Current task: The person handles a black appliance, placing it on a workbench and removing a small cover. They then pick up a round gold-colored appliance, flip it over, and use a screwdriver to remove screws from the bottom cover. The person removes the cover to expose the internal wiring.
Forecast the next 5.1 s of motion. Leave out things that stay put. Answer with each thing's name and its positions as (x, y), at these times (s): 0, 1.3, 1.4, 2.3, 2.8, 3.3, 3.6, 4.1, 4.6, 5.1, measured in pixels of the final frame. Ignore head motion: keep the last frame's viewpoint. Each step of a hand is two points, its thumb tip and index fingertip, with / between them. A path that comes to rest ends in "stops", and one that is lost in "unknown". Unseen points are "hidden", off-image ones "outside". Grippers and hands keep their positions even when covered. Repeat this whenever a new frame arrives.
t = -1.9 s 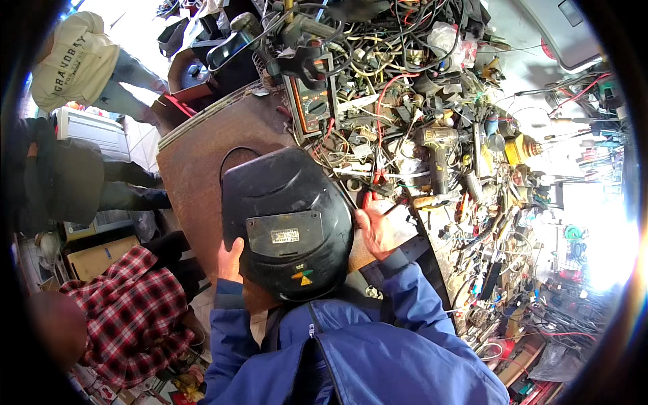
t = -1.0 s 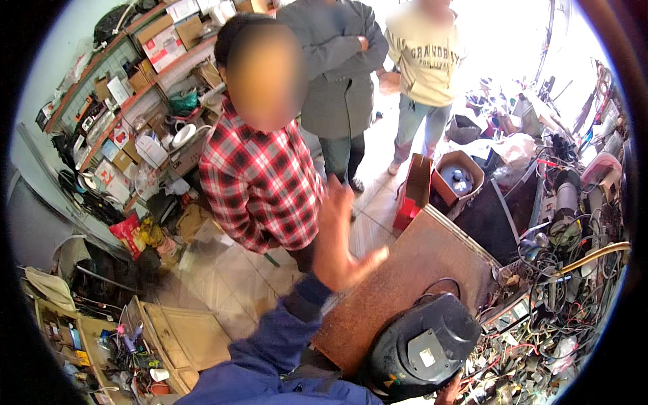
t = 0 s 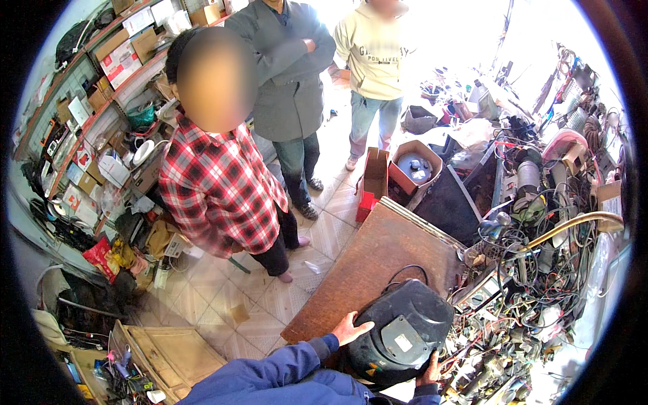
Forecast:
black electric griddle appliance: (400, 334) (383, 330) (366, 325) (331, 318) (337, 312) (332, 311) (335, 313) (341, 317) stops
small black cover plate with label: (402, 341) (402, 341) (402, 341) (402, 341) (402, 341) (402, 341) (402, 341) (402, 341) (346, 324) (284, 313)
left hand: (371, 324)/(356, 312) (337, 323)/(334, 313) (313, 322)/(312, 316) (278, 318)/(288, 313) (287, 311)/(292, 308) (287, 312)/(292, 306) (292, 315)/(297, 310) (298, 318)/(294, 309) (328, 320)/(315, 309) (254, 310)/(255, 306)
right hand: (436, 354)/(434, 349) (428, 351)/(428, 346) (415, 345)/(419, 339) (374, 324)/(382, 317) (383, 317)/(386, 314) (421, 308)/(428, 308) (426, 294)/(435, 289) (399, 310)/(401, 302) (381, 327)/(385, 320) (357, 338)/(358, 330)

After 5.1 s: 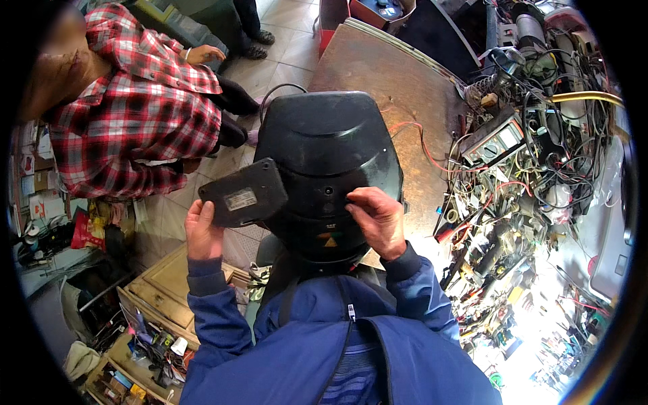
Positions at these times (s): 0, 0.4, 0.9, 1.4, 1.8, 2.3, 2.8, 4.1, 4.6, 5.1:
small black cover plate with label: (242, 195) (240, 207) (242, 204) (247, 200) (295, 197) (324, 165) stops
left hand: (207, 204)/(207, 198) (215, 217)/(215, 210) (221, 213)/(222, 208) (225, 208)/(227, 205) (273, 198)/(271, 194) (291, 166)/(282, 162) (279, 172)/(249, 162) (279, 170)/(270, 165) (255, 166)/(263, 158) (267, 168)/(263, 166)
right hand: (350, 208)/(349, 197) (337, 196)/(329, 188) (338, 192)/(340, 188) (337, 194)/(349, 193) (372, 185)/(370, 183) (364, 168)/(368, 157) (409, 167)/(414, 163) (392, 178)/(387, 172) (398, 193)/(397, 188) (497, 284)/(501, 281)

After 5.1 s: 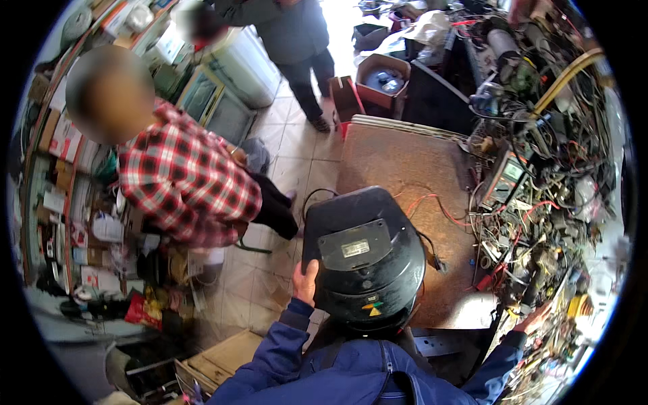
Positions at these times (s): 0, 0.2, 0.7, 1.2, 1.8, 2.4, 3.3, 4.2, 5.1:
black electric griddle appliance: (362, 259) (361, 262) (362, 262) (370, 260) (363, 261) (360, 263) (357, 260) (343, 273) (343, 272)
left hand: (313, 262)/(311, 261) (312, 264)/(312, 260) (317, 261)/(317, 259) (326, 260)/(319, 256) (318, 263)/(314, 259) (313, 264)/(312, 259) (305, 262)/(311, 259) (272, 286)/(286, 271) (283, 284)/(296, 273)
right hand: (549, 301)/(554, 296) (503, 241)/(505, 231) (429, 274)/(401, 213) (421, 316)/(416, 313) (412, 315)/(410, 310) (415, 305)/(412, 303) (449, 268)/(454, 265) (382, 279)/(406, 258) (421, 230)/(430, 232)

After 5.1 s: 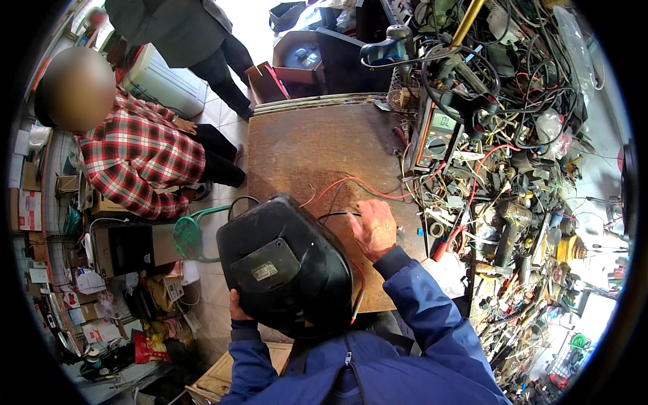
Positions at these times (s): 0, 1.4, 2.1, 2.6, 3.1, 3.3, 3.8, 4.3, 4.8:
black electric griddle appliance: (285, 267) (261, 249) (272, 249) (289, 258) (301, 254) (299, 255) (206, 266) (133, 284) (100, 239)
left hand: (230, 290)/(243, 275) (195, 266)/(225, 254) (218, 266)/(240, 257) (237, 282)/(254, 271) (248, 278)/(262, 270) (246, 278)/(261, 268) (179, 291)/(190, 279) (118, 313)/(123, 302) (89, 272)/(94, 263)
right hand: (349, 213)/(361, 212) (459, 288)/(475, 281) (540, 287)/(546, 288) (374, 230)/(380, 211) (355, 233)/(356, 239) (343, 244)/(344, 234) (211, 257)/(224, 243) (129, 262)/(139, 253) (91, 207)/(101, 204)

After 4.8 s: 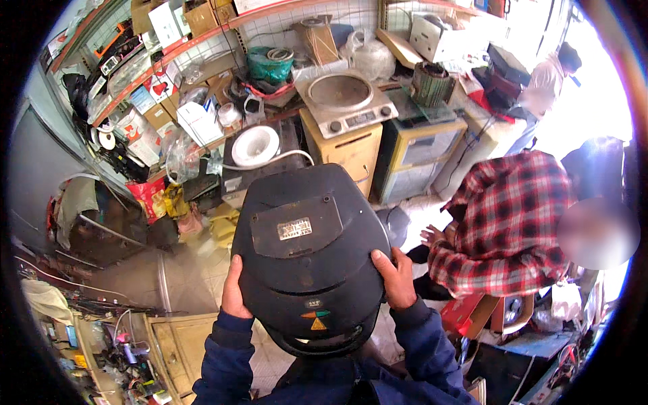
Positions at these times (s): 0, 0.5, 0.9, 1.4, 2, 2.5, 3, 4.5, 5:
black electric griddle appliance: (310, 257) (345, 115) (349, 84) (346, 90) (345, 95) (345, 93) (351, 91) stops
left hand: (234, 255)/(253, 245) (277, 108)/(292, 109) (301, 74)/(311, 81) (305, 83)/(309, 94) (306, 87)/(309, 101) (305, 89)/(311, 99) (276, 122)/(274, 128) (433, 326)/(425, 326) (440, 367)/(430, 367)
right hand: (375, 253)/(373, 247) (401, 88)/(390, 105) (387, 62)/(380, 79) (376, 72)/(371, 86) (374, 80)/(378, 97) (378, 78)/(379, 95) (423, 126)/(424, 129) outside outside

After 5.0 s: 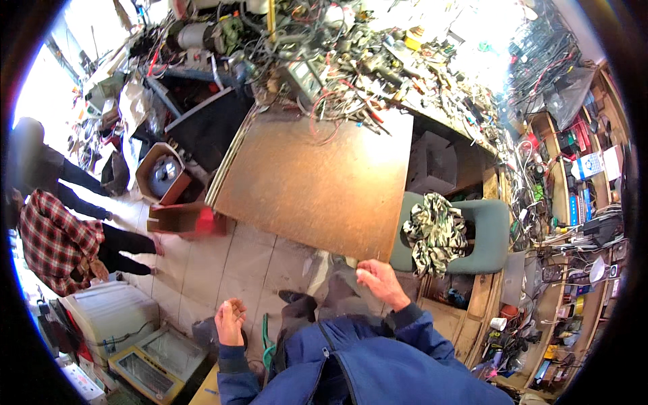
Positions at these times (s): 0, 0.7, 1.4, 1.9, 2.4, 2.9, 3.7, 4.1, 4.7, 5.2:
left hand: (224, 302)/(235, 301) (345, 263)/(345, 265) (348, 260)/(345, 261) (355, 264)/(350, 264) (360, 258)/(351, 257) (355, 279)/(349, 279) (330, 279)/(326, 280) (299, 288)/(294, 289) (311, 318)/(307, 316) (330, 295)/(326, 293)
right hand: (360, 272)/(359, 267) (430, 244)/(429, 245) (416, 245)/(424, 228) (416, 249)/(417, 247) (441, 235)/(446, 239) (461, 227)/(464, 228) (371, 148)/(371, 148) (371, 158)/(369, 157) (371, 152)/(368, 152) (389, 150)/(386, 150)

